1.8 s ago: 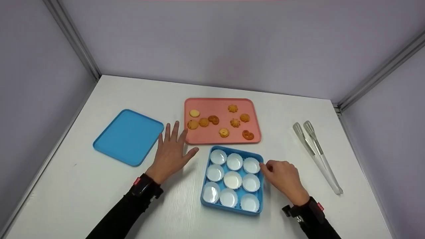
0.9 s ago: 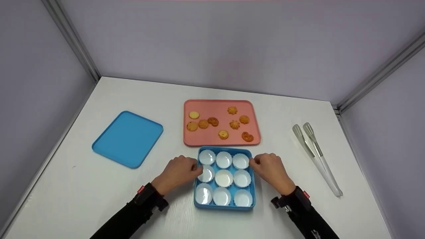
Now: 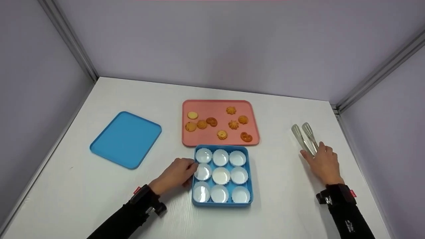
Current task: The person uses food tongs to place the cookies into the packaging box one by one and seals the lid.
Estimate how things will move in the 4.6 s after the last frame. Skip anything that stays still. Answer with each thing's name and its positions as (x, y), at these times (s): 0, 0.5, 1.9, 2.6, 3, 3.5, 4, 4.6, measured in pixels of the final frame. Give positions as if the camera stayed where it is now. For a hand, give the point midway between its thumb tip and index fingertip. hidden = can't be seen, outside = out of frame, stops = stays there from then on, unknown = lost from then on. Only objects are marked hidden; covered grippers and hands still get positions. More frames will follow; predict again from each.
metal food tongs: (317, 157) (317, 156) (262, 141) stops
right hand: (311, 147) (311, 152) (255, 138) stops

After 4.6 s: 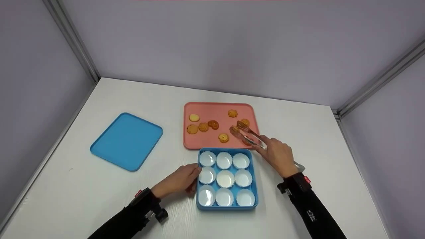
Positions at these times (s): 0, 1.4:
right hand: (255, 143) (254, 152)

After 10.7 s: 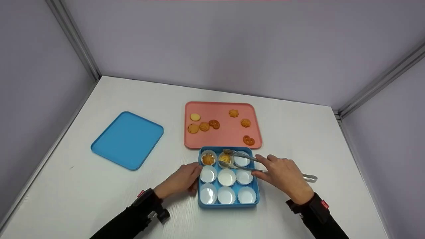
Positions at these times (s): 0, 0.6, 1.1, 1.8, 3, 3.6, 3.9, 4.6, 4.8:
metal food tongs: (266, 167) (266, 167) (270, 163) (287, 157) (281, 152) (283, 151) (282, 151) (284, 154) (286, 155)
right hand: (253, 166) (253, 166) (258, 162) (276, 154) (269, 149) (271, 149) (270, 149) (273, 152) (274, 154)

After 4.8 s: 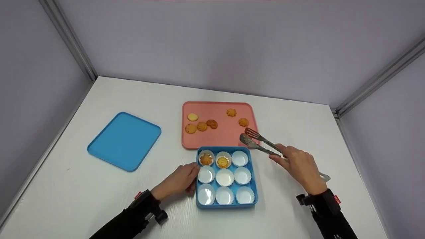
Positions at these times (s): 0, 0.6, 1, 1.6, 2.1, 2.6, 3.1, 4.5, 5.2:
metal food tongs: (284, 155) (284, 162) (285, 167) (283, 171) (280, 171) (279, 170) (281, 169) (276, 140) (273, 140)
brown pretzel-shaped cookie: (248, 135) (244, 142) (243, 151) (241, 157) (240, 158) (238, 161) stops
right hand: (272, 153) (272, 161) (271, 165) (269, 167) (266, 168) (265, 167) (265, 167) (269, 141) (266, 140)

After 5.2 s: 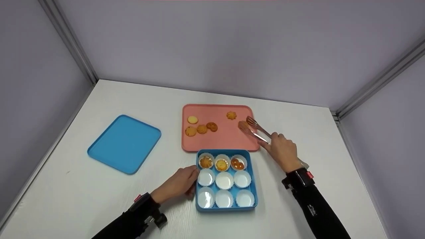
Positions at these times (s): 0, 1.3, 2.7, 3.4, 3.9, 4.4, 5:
metal food tongs: (273, 143) (275, 145) (276, 164) (261, 178) (255, 181) (251, 181) (249, 180)
round golden ridged cookie: (244, 125) (246, 125) (234, 140) (217, 165) (208, 173) (206, 176) (205, 176)
right hand: (265, 142) (267, 144) (266, 163) (253, 180) (244, 184) (241, 184) (239, 184)

